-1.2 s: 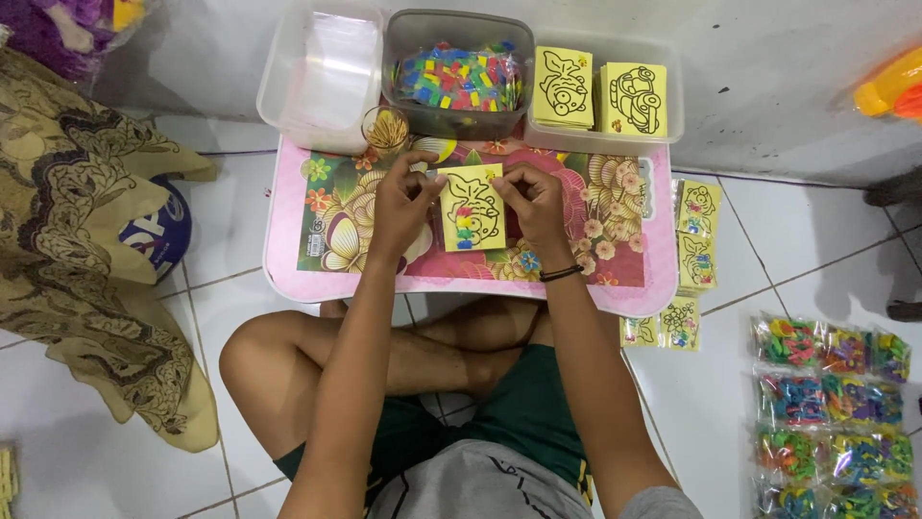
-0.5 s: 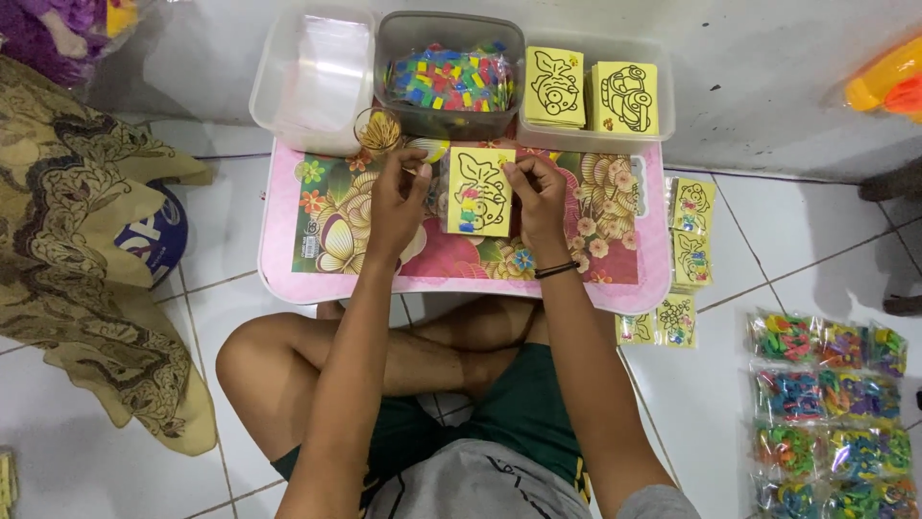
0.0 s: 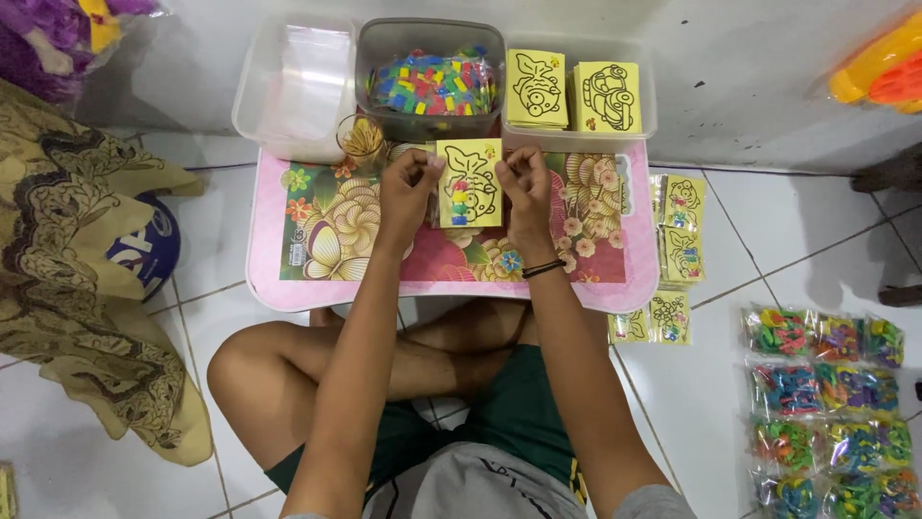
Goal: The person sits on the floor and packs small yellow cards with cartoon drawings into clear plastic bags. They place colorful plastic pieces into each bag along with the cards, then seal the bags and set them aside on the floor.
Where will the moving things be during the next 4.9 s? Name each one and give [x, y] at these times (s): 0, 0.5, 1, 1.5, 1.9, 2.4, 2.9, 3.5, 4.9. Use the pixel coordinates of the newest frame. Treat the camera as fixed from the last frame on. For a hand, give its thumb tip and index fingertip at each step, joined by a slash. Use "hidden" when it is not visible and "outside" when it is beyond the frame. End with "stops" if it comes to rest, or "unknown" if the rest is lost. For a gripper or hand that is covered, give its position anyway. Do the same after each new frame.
bagged yellow fish card with colorful pieces: [468, 183] [473, 183] [470, 183] [467, 179] [471, 183] [478, 185] [537, 194] [743, 260] [667, 302]
left hand: [441, 155]/[446, 169] [448, 167]/[447, 187] [446, 170]/[441, 189] [440, 165]/[438, 185] [445, 171]/[440, 192] [445, 169]/[443, 195] [439, 160]/[446, 182] [449, 171]/[450, 184] [429, 181]/[429, 197]
right hand: [501, 158]/[510, 172] [487, 168]/[514, 142] [486, 167]/[509, 158] [490, 170]/[513, 149] [493, 172]/[515, 142] [496, 176]/[507, 152] [556, 194]/[560, 173] [766, 263]/[773, 247] [643, 303]/[676, 288]

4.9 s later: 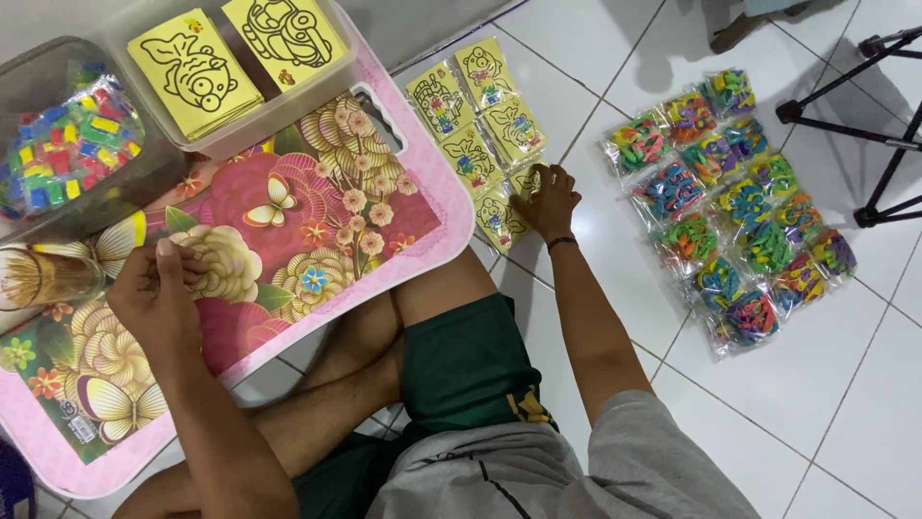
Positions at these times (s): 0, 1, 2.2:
right hand: [513, 199]/[534, 167] [500, 209]/[519, 181] [508, 214]/[518, 192]

